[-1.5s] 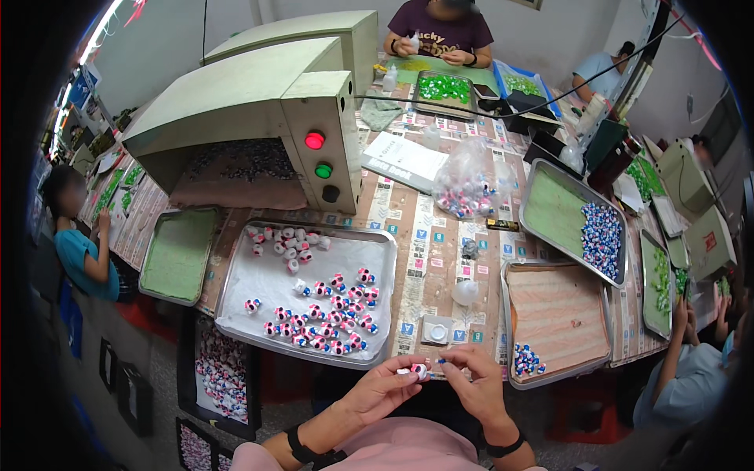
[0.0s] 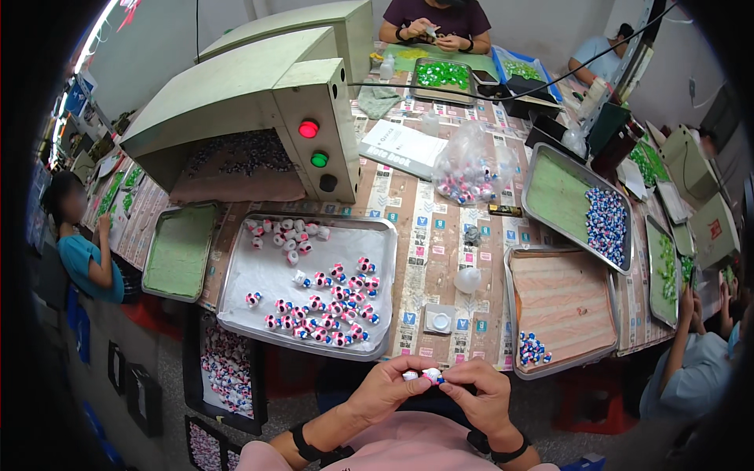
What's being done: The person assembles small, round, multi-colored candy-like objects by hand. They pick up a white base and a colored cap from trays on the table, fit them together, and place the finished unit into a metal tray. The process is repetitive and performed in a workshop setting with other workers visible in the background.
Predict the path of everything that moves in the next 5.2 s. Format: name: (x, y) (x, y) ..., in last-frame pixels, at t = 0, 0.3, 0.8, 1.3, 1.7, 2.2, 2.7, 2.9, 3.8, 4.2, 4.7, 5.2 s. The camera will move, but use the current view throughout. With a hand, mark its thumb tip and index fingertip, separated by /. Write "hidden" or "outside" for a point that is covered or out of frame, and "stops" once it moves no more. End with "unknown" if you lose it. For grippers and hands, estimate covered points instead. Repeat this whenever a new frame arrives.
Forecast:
white and pink toy head: (431, 376) (437, 369) (284, 300) hidden hidden hidden hidden hidden hidden hidden hidden hidden
white and pink toy head: (410, 376) (412, 372) (274, 305) (292, 285) hidden hidden hidden hidden hidden hidden hidden hidden
small blue toy body: (441, 382) (447, 373) (293, 299) hidden hidden hidden hidden hidden hidden hidden hidden hidden
white and pink toy head: hidden hidden hidden hidden hidden hidden hidden (254, 250) (439, 365) (428, 366) (414, 368) (417, 360)
small blue toy body: hidden hidden hidden hidden hidden hidden hidden hidden (524, 354) (468, 344) (445, 324) (440, 336)
white and pink toy head: hidden hidden hidden hidden hidden hidden hidden hidden (435, 380) (417, 381) (401, 385) hidden
white and pink toy head: hidden hidden hidden hidden hidden hidden hidden hidden (420, 391) (405, 394) (392, 396) (394, 393)
left hand: (425, 382)/(433, 364) (432, 375)/(437, 361) (286, 300)/(281, 290) (298, 287)/(298, 274) (303, 284)/(305, 274) (316, 253)/(293, 233) (288, 246)/(282, 237) (246, 241)/(260, 247) (434, 356)/(456, 353) (422, 358)/(440, 356) (408, 364)/(423, 358) (410, 364)/(421, 353)
right hand: (442, 385)/(447, 374) (448, 381)/(453, 369) (493, 364)/(495, 359) (494, 366)/(496, 362) (494, 366)/(496, 362) (494, 365)/(496, 362) (521, 362)/(523, 357) (557, 361)/(560, 355) (520, 361)/(522, 347) (467, 350)/(467, 338) (448, 327)/(447, 318) (445, 344)/(445, 332)

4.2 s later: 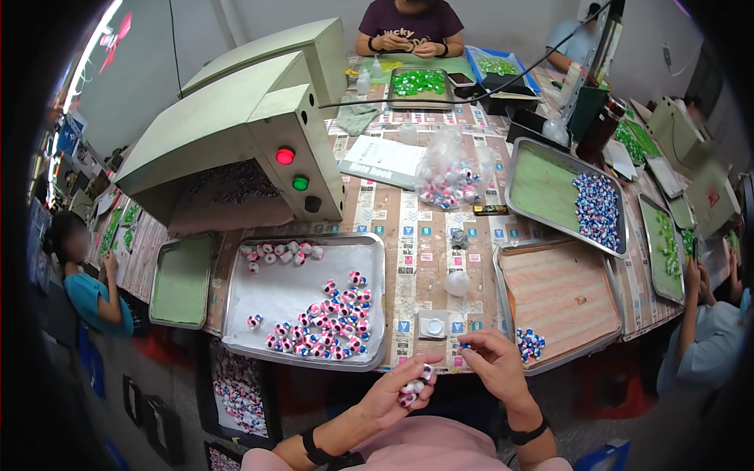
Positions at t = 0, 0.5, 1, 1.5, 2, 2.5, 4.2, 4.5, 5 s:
white and pink toy head: (425, 371) (412, 374) (414, 366) (419, 370) (421, 374) (353, 338) hidden hidden hidden
small blue toy body: (464, 346) (439, 328) (434, 341) (428, 372) (429, 375) (366, 338) hidden hidden hidden
white and pink toy head: (416, 386) (401, 392) hidden hidden hidden hidden (423, 375) (421, 376) (417, 373)
small blue toy body: hidden hidden hidden hidden hidden hidden (485, 347) (457, 333) (439, 328)
left hand: (419, 364)/(437, 361) (406, 371)/(421, 364) (408, 370)/(419, 359) (416, 375)/(423, 363) (420, 379)/(424, 371) (362, 345)/(357, 332) (414, 372)/(431, 361) (412, 374)/(427, 362) (407, 373)/(422, 361)
right hand: (463, 352)/(462, 340) (443, 331)/(440, 322) (439, 348)/(439, 336) (432, 377)/(432, 363) (433, 381)/(431, 368) (447, 375)/(444, 362) (490, 353)/(488, 342) (462, 338)/(459, 328) (442, 331)/(440, 324)

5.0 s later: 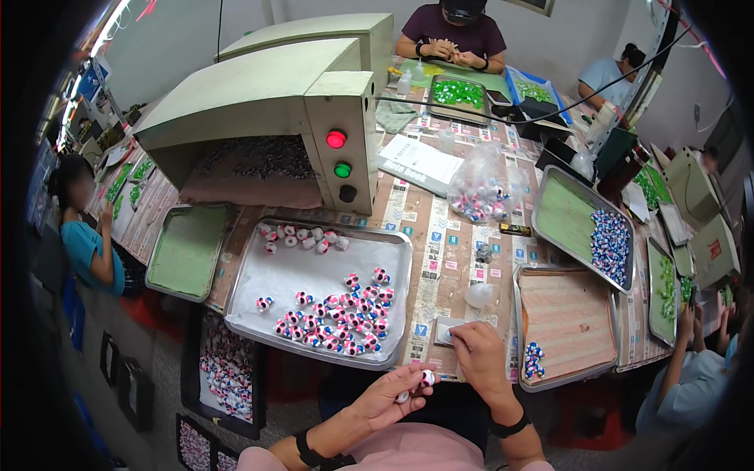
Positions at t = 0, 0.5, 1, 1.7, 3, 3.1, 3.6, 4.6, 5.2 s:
small blue toy body: (454, 336) (445, 369) (443, 379) hidden hidden hidden hidden hidden hidden
small blue toy body: hidden hidden hidden hidden hidden hidden (536, 343) (509, 357) (472, 346)
left hand: (418, 376)/(433, 366) (420, 371)/(434, 360) (425, 378)/(435, 371) (419, 404)/(422, 401) (365, 357)/(373, 340) (375, 365)/(384, 352) (424, 385)/(438, 378) (427, 374)/(439, 364) (419, 375)/(432, 365)
right hand: (457, 338)/(456, 331) (451, 372)/(450, 360) (445, 384)/(446, 374) (442, 430)/(443, 421) (530, 347)/(533, 336) (529, 347)/(533, 335) (537, 351)/(538, 336) (512, 363)/(511, 346) (473, 353)/(474, 341)

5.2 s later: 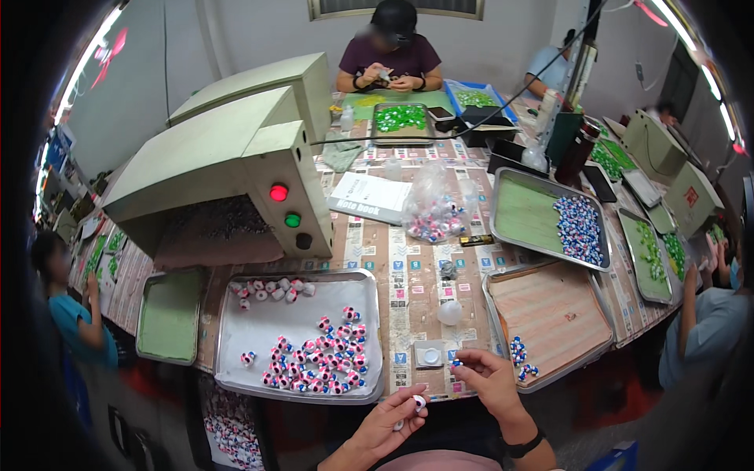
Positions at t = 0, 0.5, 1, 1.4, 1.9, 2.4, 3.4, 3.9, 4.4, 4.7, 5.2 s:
white and pink toy head: (418, 403) (418, 402) (416, 396) (424, 395) (427, 405) (322, 359) hidden hidden hidden hidden hidden
small blue toy body: (456, 363) (434, 354) (434, 361) (434, 395) (436, 406) (335, 359) hidden hidden hidden hidden hidden
white and pink toy head: (398, 424) hidden hidden hidden hidden hidden (418, 420) (425, 405) (416, 401) stops
small blue toy body: hidden hidden hidden hidden hidden hidden (526, 370) (515, 372) (445, 364) (437, 357) (438, 379)
left hand: (410, 401)/(421, 389) (408, 404)/(421, 390) (405, 400)/(415, 387) (414, 400)/(423, 385) (421, 410)/(430, 395) (326, 366)/(324, 353) (418, 422)/(427, 412) (421, 406)/(430, 396) (405, 401)/(415, 388) stops
right hand: (458, 369)/(457, 357) (437, 359)/(436, 351) (439, 368)/(440, 359) (438, 401)/(438, 387) (439, 411)/(440, 399) (453, 408)/(454, 395) (534, 375)/(537, 366) (517, 376)/(514, 366) (449, 370)/(449, 362) (440, 360)/(438, 352) (443, 386)/(441, 373)

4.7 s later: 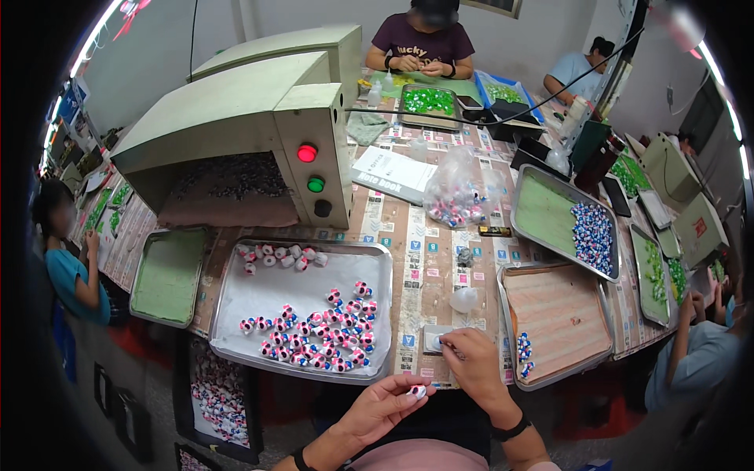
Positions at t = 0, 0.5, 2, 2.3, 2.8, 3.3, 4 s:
white and pink toy head: (417, 392) (419, 387) (244, 318) (246, 312) hidden hidden hidden
small blue toy body: (444, 344) (444, 367) (251, 311) (254, 308) hidden hidden hidden
white and pink toy head: hidden hidden hidden hidden hidden (255, 317) (438, 398)
white and pink toy head: hidden hidden hidden hidden hidden (255, 334) (427, 408)
white and pink toy head: hidden hidden hidden hidden hidden (245, 346) (414, 416)
left hand: (412, 395)/(422, 378) (410, 391)/(417, 379) (254, 314)/(250, 303) (251, 280)/(239, 254) (258, 270)/(251, 257) (245, 313)/(273, 307) (428, 394)/(444, 390)
right hand: (447, 347)/(446, 339) (449, 374)/(449, 361) (448, 396)/(446, 388) (446, 399)/(443, 391) (453, 403)/(450, 394) (546, 362)/(547, 353) (528, 358)/(527, 352)

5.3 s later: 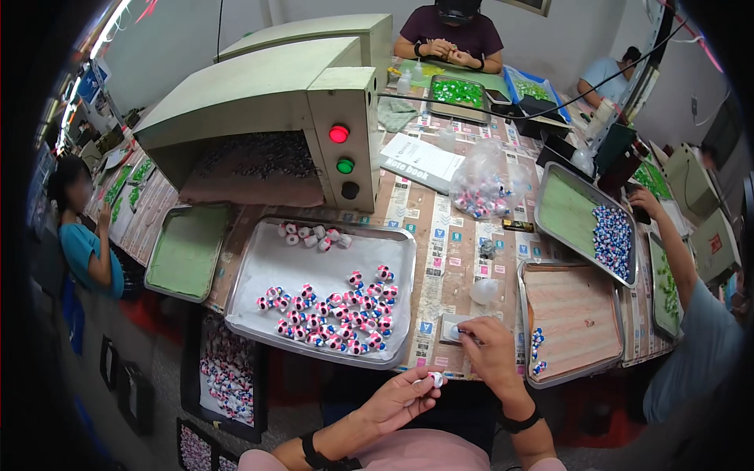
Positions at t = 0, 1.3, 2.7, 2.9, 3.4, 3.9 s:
small blue toy body: (461, 331) (447, 384) hidden hidden hidden hidden
white and pink toy head: hidden (418, 386) (420, 388) (434, 383) (433, 376) (427, 375)
small blue toy body: hidden hidden (538, 364) (541, 362) (471, 351) (458, 333)
right hand: (464, 337)/(464, 328) (451, 390)/(452, 374) (540, 370)/(542, 360) (536, 368)/(538, 358) (472, 358)/(471, 346) (462, 336)/(462, 328)

